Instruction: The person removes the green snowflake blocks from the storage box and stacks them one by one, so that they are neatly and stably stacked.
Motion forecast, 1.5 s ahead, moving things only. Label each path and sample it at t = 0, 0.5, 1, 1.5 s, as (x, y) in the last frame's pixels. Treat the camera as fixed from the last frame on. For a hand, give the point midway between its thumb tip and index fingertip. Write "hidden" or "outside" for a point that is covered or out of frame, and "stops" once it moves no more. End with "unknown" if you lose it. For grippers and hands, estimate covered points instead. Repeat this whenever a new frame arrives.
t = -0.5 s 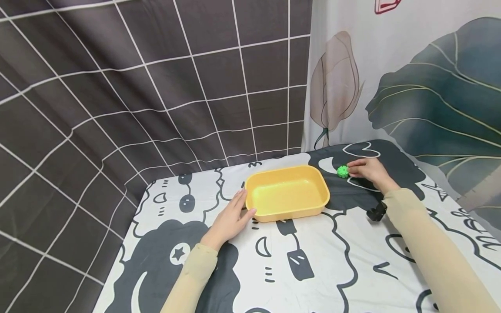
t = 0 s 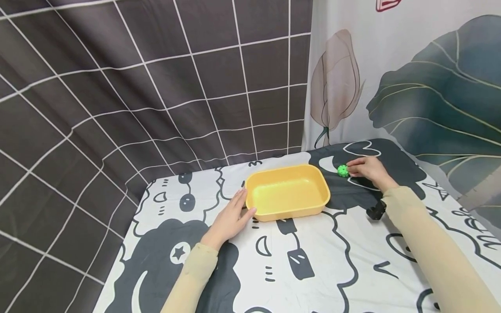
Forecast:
right hand: (353, 167) (352, 166) (345, 171) (343, 171)

